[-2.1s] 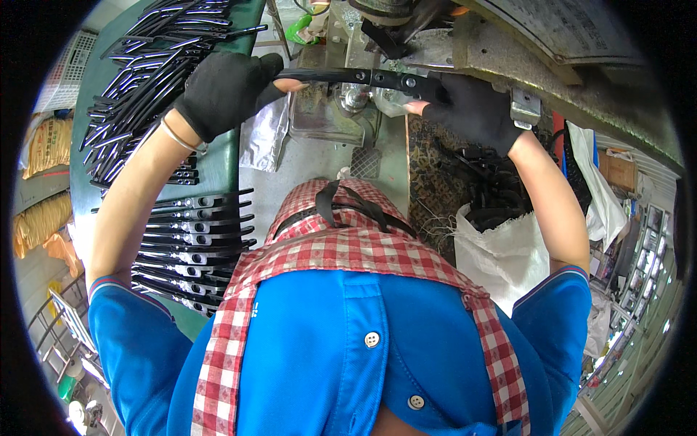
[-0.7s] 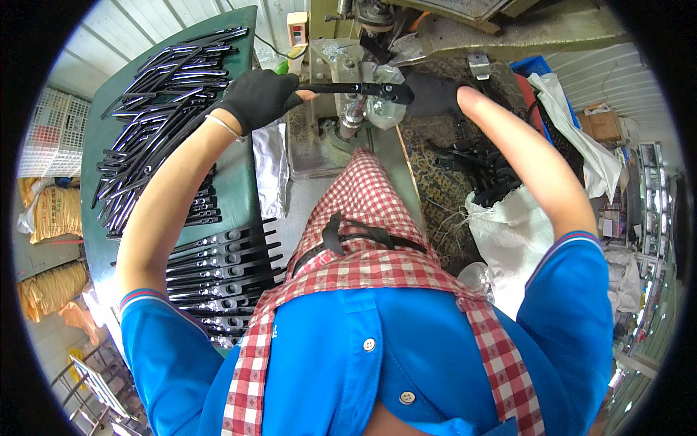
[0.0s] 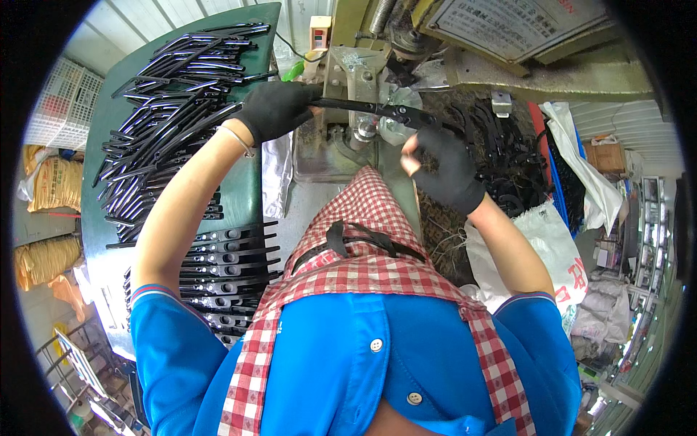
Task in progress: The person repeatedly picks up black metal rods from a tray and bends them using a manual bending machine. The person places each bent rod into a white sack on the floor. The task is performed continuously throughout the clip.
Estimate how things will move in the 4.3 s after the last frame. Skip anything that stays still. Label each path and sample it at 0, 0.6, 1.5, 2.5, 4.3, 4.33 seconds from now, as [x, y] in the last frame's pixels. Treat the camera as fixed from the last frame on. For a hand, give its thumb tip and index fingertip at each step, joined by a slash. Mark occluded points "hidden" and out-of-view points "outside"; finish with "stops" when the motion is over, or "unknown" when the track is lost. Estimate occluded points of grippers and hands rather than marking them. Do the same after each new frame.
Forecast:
black wiper arm with hinge head: [335, 104] [272, 98] [198, 242] stops
bent black metal rod: hidden hidden hidden [241, 176] [305, 115] [305, 115]
black hinge head piece: hidden hidden hidden [467, 130] [402, 108] [402, 108]
left hand: [311, 113]/[314, 98] [344, 111]/[353, 87] [171, 234]/[162, 222] [244, 179]/[238, 165] [321, 119]/[297, 117] [321, 119]/[297, 117]
right hand: [408, 161]/[412, 150] [391, 117]/[393, 110] [404, 102]/[403, 102] [467, 126]/[463, 120] [425, 91]/[424, 103] [424, 92]/[426, 104]

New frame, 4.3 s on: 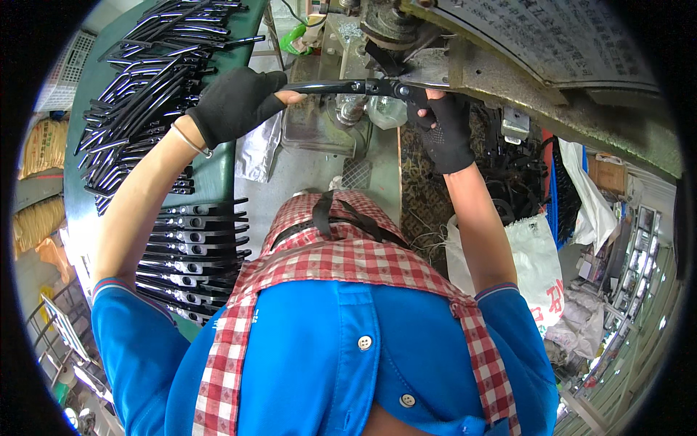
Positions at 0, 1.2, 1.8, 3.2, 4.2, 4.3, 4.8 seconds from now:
bent black metal rod: [285, 88] [249, 71] [245, 74] [149, 213] [149, 213] [149, 213] hidden
black hinge head piece: [401, 89] [416, 107] [412, 98] [201, 208] stops
bent black metal rod: hidden hidden hidden hidden [141, 163] [154, 148] [222, 139]
left hand: [298, 98]/[274, 93] [305, 88]/[303, 69] [316, 91]/[326, 67] [139, 193]/[130, 178] [141, 172]/[142, 153] [153, 161]/[155, 141] [235, 147]/[235, 131]
right hand: [426, 80]/[427, 93] [408, 113]/[391, 121] [385, 95]/[387, 90] [394, 80]/[394, 78] [444, 144]/[446, 132] [467, 162]/[467, 151] [472, 136]/[478, 128]

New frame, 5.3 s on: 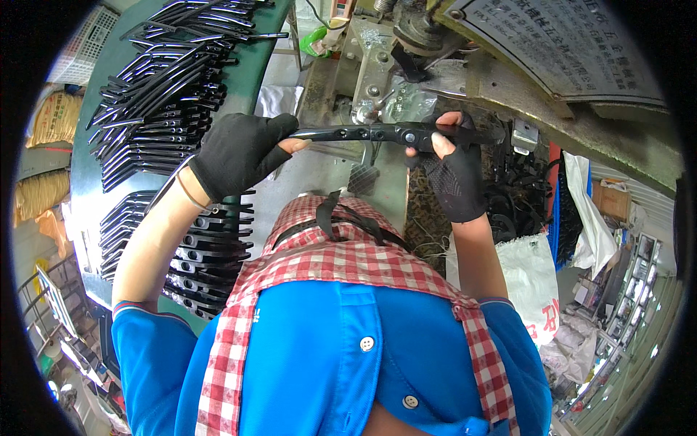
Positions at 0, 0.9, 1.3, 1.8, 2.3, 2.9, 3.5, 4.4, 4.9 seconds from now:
bent black metal rod: [285, 134] [291, 80] [292, 73] [271, 71] [257, 81] [156, 170] [140, 201] [158, 190] [158, 190]
black hinge head piece: [427, 135] [422, 100] [427, 104] [428, 109] [425, 112] [304, 158] [202, 199] [211, 193] [211, 193]
left hand: [305, 148]/[285, 139] [334, 97]/[315, 84] [342, 90]/[325, 78] [345, 94]/[330, 76] [326, 98]/[320, 75] [212, 167]/[220, 152] [157, 194]/[154, 195] [159, 184]/[161, 167] [154, 164]/[157, 151]
right hand: [436, 132]/[435, 121] [446, 99]/[442, 109] [443, 97]/[436, 108] [439, 107]/[422, 104] [402, 107]/[402, 107] [395, 103]/[404, 103] [412, 88]/[411, 84] [387, 93]/[388, 89] [476, 201]/[478, 185]

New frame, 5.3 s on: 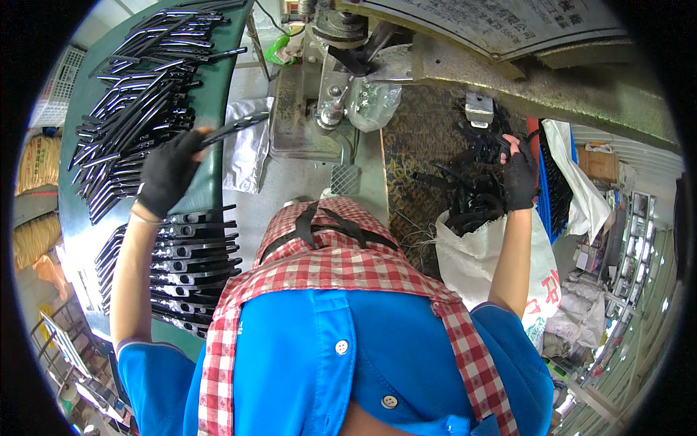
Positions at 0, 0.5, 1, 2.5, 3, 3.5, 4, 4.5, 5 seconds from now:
bent black metal rod: [198, 144] [254, 146] [236, 146] [221, 89] [212, 94] [176, 138] [137, 219] [146, 214] [146, 214]
black hinge head piece: [512, 142] [430, 135] [400, 148] [386, 101] [385, 105] [356, 111] [195, 207] stops
left hand: [203, 153]/[207, 131] [273, 157]/[267, 137] [277, 152]/[259, 140] [296, 96]/[284, 80] [280, 102]/[273, 80] [246, 127]/[257, 103] [156, 209]/[155, 206] [147, 206]/[149, 191] [146, 184]/[150, 169]
right hand: [510, 142]/[501, 138] [503, 146]/[495, 139] [391, 168]/[404, 143] [377, 118]/[390, 96] [368, 115]/[370, 110] [364, 101]/[366, 94] [380, 85]/[381, 87] [387, 85]/[383, 84] [432, 180]/[438, 169]

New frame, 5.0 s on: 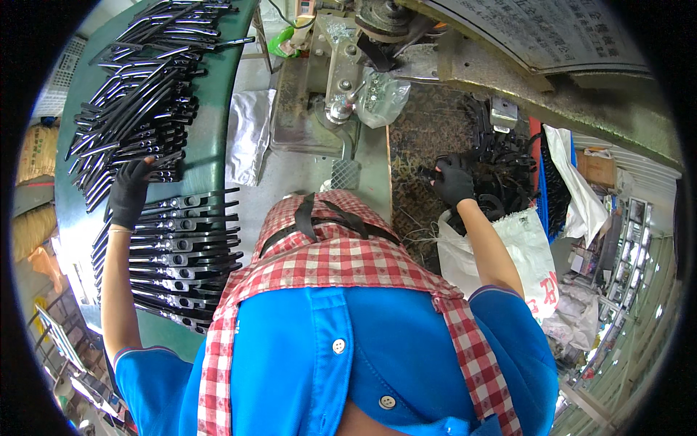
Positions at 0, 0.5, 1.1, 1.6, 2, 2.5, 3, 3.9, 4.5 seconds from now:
bent black metal rod: [133, 170] [232, 129] [241, 132] [255, 99] [265, 76] [239, 77] [239, 82] [134, 202] [142, 209]
black hinge head piece: [444, 174] [407, 133] [383, 151] [389, 109] [392, 94] [405, 100] [402, 102] [223, 185] [197, 198]
left hand: [145, 173]/[150, 158] [251, 138]/[245, 121] [278, 147]/[256, 133] [298, 110]/[277, 97] [306, 90]/[291, 79] [311, 92]/[295, 77] [298, 98]/[291, 78] [159, 202]/[166, 189] [145, 197]/[142, 183]
right hand: [435, 179]/[442, 168] [419, 139]/[405, 139] [387, 146]/[395, 155] [397, 106]/[402, 108] [394, 90]/[398, 82] [461, 100]/[443, 107] [368, 122]/[372, 124] [370, 98]/[376, 92] [384, 77]/[381, 77]

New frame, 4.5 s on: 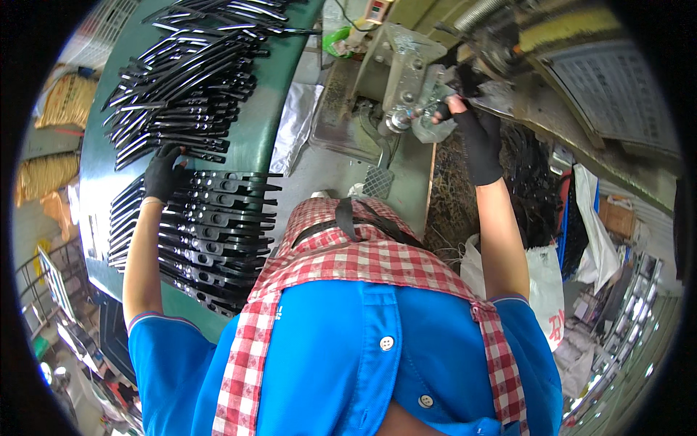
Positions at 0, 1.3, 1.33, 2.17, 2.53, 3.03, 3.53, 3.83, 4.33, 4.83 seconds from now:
bent black metal rod: hidden [305, 116] [318, 117] [331, 119] [340, 119] [350, 78] [340, 76] [347, 75] [310, 69] [300, 74]
black hinge head piece: hidden [501, 156] [493, 159] [455, 142] [458, 134] [463, 116] [464, 109] [455, 113] [460, 122] [462, 119]
left hand: [182, 162]/[181, 148] [313, 127]/[321, 104] [336, 133]/[338, 108] [359, 137]/[349, 122] [375, 134]/[357, 125] [384, 96]/[370, 81] [387, 97]/[376, 83] [392, 103]/[376, 93] [370, 97]/[366, 80] [373, 99]/[376, 68]
right hand: [451, 99]/[447, 97] [527, 164]/[522, 162] [525, 157]/[520, 157] [467, 132]/[467, 141] [472, 123]/[473, 133] [478, 114]/[477, 127] [485, 102]/[476, 113] [467, 102]/[462, 116] [448, 131]/[441, 132] [433, 115]/[433, 122]

